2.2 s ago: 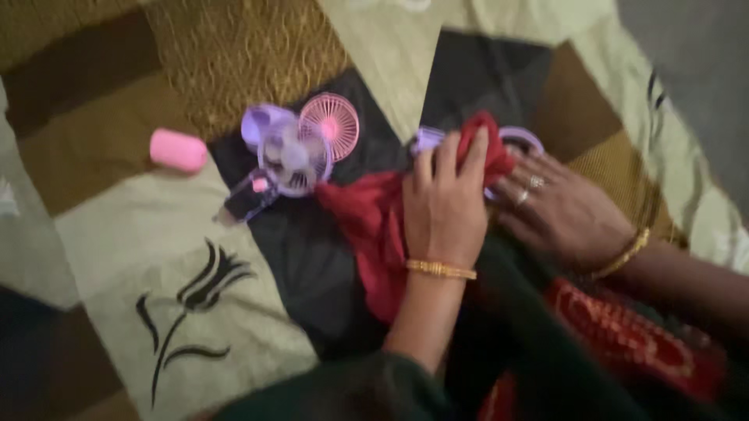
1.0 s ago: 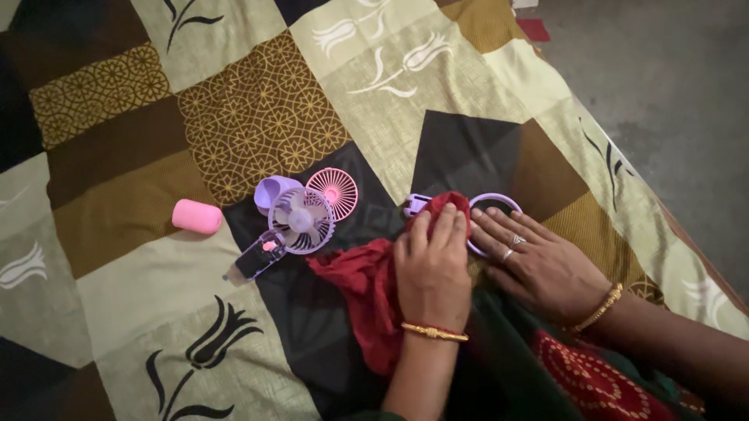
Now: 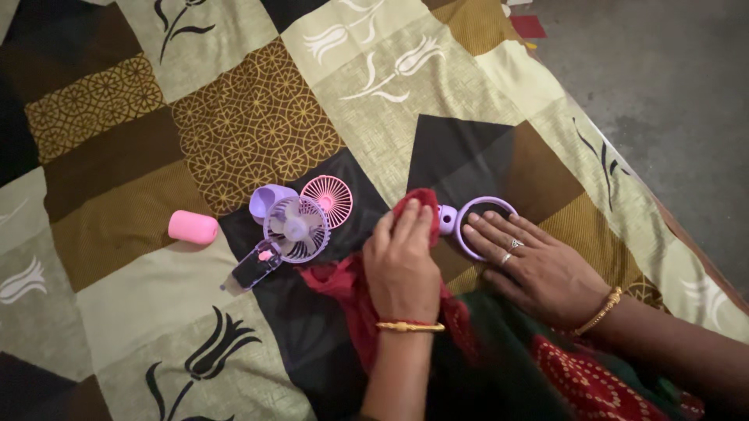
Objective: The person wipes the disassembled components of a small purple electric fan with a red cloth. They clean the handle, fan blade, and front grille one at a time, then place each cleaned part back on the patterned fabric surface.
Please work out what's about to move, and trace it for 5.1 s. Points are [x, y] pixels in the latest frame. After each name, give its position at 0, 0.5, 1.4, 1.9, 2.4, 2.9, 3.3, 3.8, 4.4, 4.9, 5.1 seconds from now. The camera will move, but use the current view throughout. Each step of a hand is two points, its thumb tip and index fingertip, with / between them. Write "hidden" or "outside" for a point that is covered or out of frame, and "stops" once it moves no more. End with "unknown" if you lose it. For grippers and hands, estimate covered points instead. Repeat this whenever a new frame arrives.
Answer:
red cloth: [355, 292] [354, 290] [372, 290] [373, 285] [370, 302] [352, 286] [352, 291] [347, 296] [350, 304] [345, 305] [423, 292]
purple fan handle with ring frame: [454, 221] [454, 220] [466, 220] [467, 215] [458, 227] [455, 231] [456, 229] [453, 232] [458, 232] [473, 230] [482, 228]
left hand: [424, 236]/[426, 207] [425, 233]/[428, 204] [459, 233]/[453, 208] [455, 224]/[449, 210] [459, 255]/[447, 228] [430, 221]/[425, 205] [436, 241]/[436, 209] [419, 243]/[424, 217] [426, 234]/[404, 226] [417, 228]/[406, 226] [416, 216]/[423, 213]
right hand: [486, 277]/[467, 224] [487, 277]/[468, 224] [488, 278]/[469, 227] [487, 279]/[469, 225] [485, 281]/[466, 227] [487, 279]/[470, 226] [488, 279]/[471, 227] [488, 280]/[470, 226] [488, 278]/[470, 228] [490, 273]/[477, 236] [489, 273]/[483, 237]

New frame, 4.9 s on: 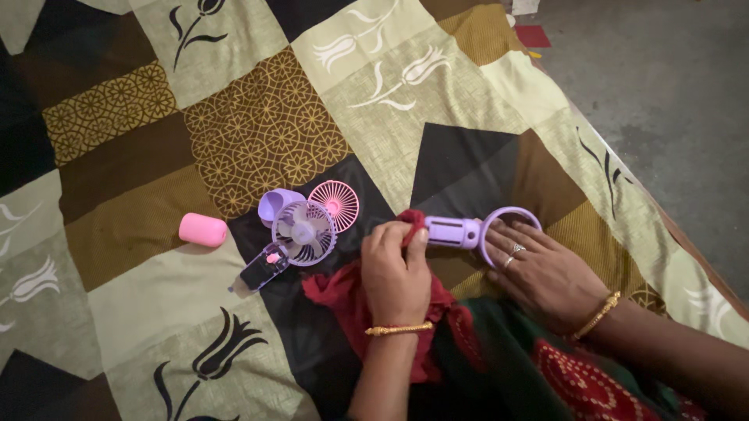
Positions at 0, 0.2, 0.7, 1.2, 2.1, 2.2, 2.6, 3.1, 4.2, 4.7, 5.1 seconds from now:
red cloth: [351, 304] [428, 293] [355, 302] [359, 302] [428, 296] [410, 282] [435, 287] [440, 290] [452, 294] [449, 308] [458, 305]
purple fan handle with ring frame: [477, 234] [486, 232] [483, 231] [479, 234] [482, 233] [480, 235] [480, 234] [493, 242] [510, 251] [512, 250] [498, 243]
left hand: [423, 230]/[412, 228] [422, 218]/[428, 216] [438, 240]/[424, 214] [432, 237]/[421, 226] [423, 221]/[410, 228] [363, 207]/[382, 210] [421, 225]/[425, 225] [438, 243]/[455, 231] [445, 242]/[467, 227] [472, 258]/[477, 234] [447, 237]/[439, 231]

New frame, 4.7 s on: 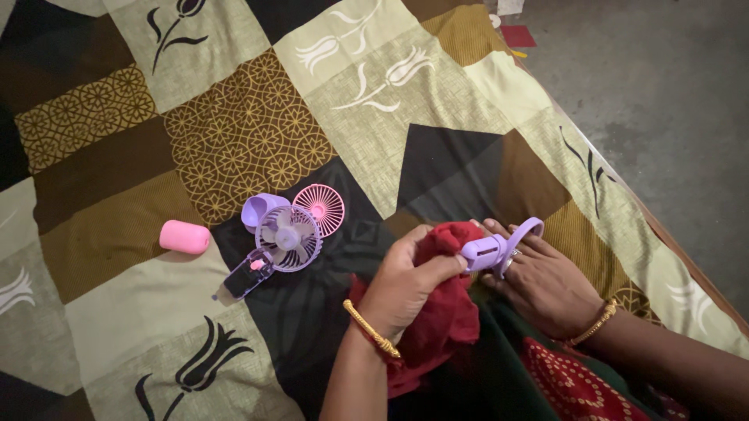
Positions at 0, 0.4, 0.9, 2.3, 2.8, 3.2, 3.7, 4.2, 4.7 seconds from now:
red cloth: [439, 310] [448, 307] [383, 319] [452, 291] [440, 290] [453, 294] [440, 296] stops
purple fan handle with ring frame: [501, 250] [487, 244] [491, 241] [492, 241] [495, 244] [496, 242] [490, 248] [487, 245] [481, 246]
left hand: [461, 260]/[466, 236] [436, 239]/[428, 233] [450, 242]/[434, 227] [432, 240]/[449, 234] [405, 228]/[427, 222] [445, 242]/[448, 232] [414, 235]/[435, 226] [441, 251]/[439, 231] [422, 249]/[426, 233]
right hand: [488, 284]/[473, 249] [489, 284]/[477, 243] [490, 281]/[479, 242] [490, 283]/[476, 233] [488, 283]/[473, 242] stops

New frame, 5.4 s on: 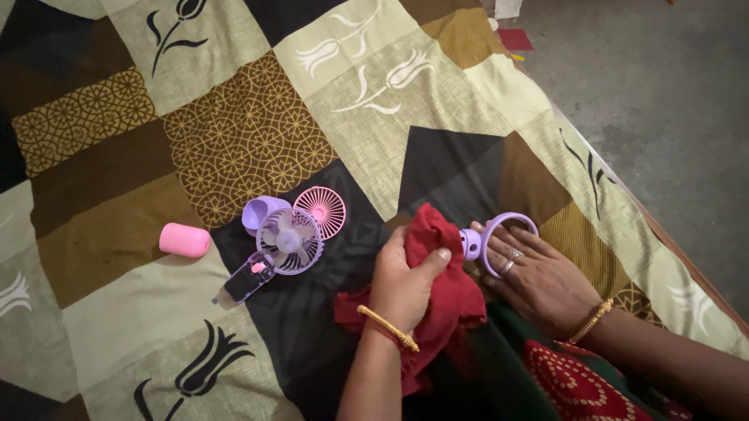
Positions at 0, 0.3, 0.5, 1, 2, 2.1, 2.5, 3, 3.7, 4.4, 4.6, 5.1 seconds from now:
red cloth: [440, 295] [454, 292] [455, 291] [441, 301] [463, 297] [462, 298] [416, 283] [322, 317] [308, 288] [365, 268] [379, 268] [391, 264]
purple fan handle with ring frame: [480, 244] [477, 245] [476, 246] [475, 249] [479, 253] [475, 254] [480, 241] [432, 171] [425, 212] stops
purple fan head with blades and battery: [288, 242] [288, 242] [288, 242] [288, 242] [288, 242] [288, 242] [288, 242] [288, 242] [301, 203] [358, 185] [373, 187] [380, 179]
left hand: [448, 248]/[441, 227] [442, 234]/[430, 231] [438, 231]/[426, 237] [434, 261]/[425, 234] [461, 252]/[435, 250] [453, 247]/[431, 252] [375, 225]/[370, 224] [229, 276]/[257, 264] [213, 245]/[231, 228] [339, 201]/[315, 198] [350, 188]/[324, 186] [374, 190]/[348, 176]
right hand: [487, 283]/[473, 240] [488, 281]/[473, 243] [489, 282]/[473, 240] [488, 283]/[472, 239] [485, 285]/[470, 237] [486, 286]/[470, 239] [494, 280]/[482, 237] [432, 212]/[436, 179] [341, 196]/[355, 184] [390, 195]/[396, 164] [403, 196]/[408, 166] [409, 202]/[403, 169]

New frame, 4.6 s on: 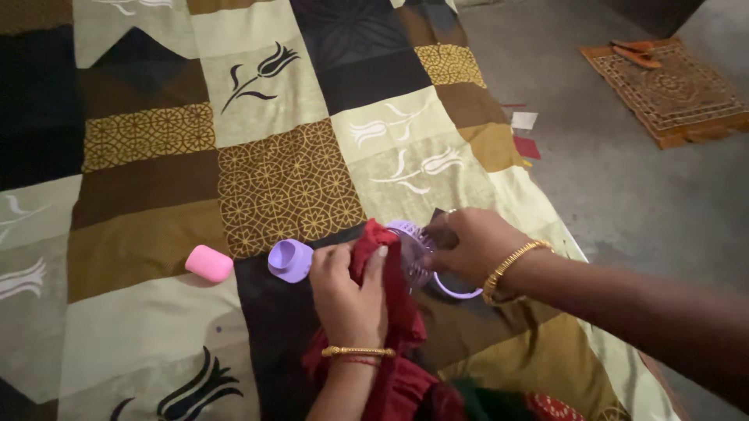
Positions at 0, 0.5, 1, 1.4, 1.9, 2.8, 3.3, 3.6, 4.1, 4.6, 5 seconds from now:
red cloth: [398, 327] [415, 325] [404, 342] [397, 343] [391, 352] [395, 333] [381, 336] [391, 337] [388, 341] [387, 349] [382, 345]
purple fan head with blades and battery: [412, 251] [426, 247] [401, 253] [386, 254] [393, 265] [403, 258] [390, 266] [394, 266] [394, 268] stops
left hand: [385, 248]/[361, 241] [410, 255]/[389, 238] [398, 263]/[378, 244] [390, 266]/[381, 247] [388, 269]/[383, 250] [383, 256]/[367, 243] [348, 254]/[328, 250] [375, 256]/[360, 253] [382, 278]/[380, 252] [365, 271]/[368, 250] [373, 282]/[368, 250]
right hand: [427, 264]/[432, 238] [437, 271]/[431, 240] [415, 272]/[408, 239] [416, 270]/[391, 216] [411, 275]/[373, 233] [416, 271]/[390, 225] [418, 274]/[399, 227] [411, 279]/[391, 233] [410, 279]/[386, 232] [404, 281]/[386, 233] [404, 282]/[382, 234]

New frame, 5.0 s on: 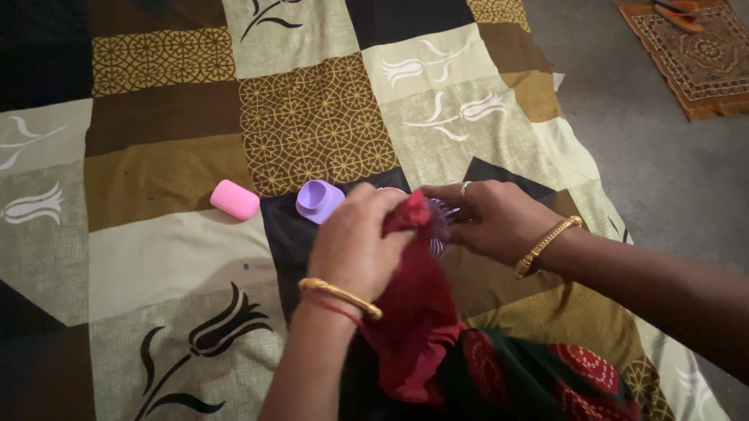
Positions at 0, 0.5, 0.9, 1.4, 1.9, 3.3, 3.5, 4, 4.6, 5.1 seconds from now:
red cloth: [415, 298] [421, 311] [422, 308] [423, 307] [426, 306] [438, 311] [449, 303] [449, 295] [449, 311] [442, 305]
purple fan head with blades and battery: [439, 222] [432, 211] [433, 212] [433, 202] [448, 213] [473, 232] [486, 248] [484, 252] [494, 252] [492, 244]
left hand: [410, 233]/[406, 199] [414, 241]/[423, 221] [418, 228]/[419, 215] [416, 220]/[418, 199] [429, 225]/[421, 206] [439, 244]/[460, 225] [454, 244]/[464, 215] [466, 249]/[458, 230] [476, 256]/[460, 241] [460, 243]/[442, 233]
right hand: [441, 236]/[417, 185] [442, 238]/[415, 186] [448, 238]/[416, 186] [445, 223]/[422, 177] [457, 227]/[410, 183] [473, 272]/[440, 182] [471, 273]/[450, 184] [483, 288]/[455, 186] [490, 290]/[452, 189] [499, 286]/[447, 190]

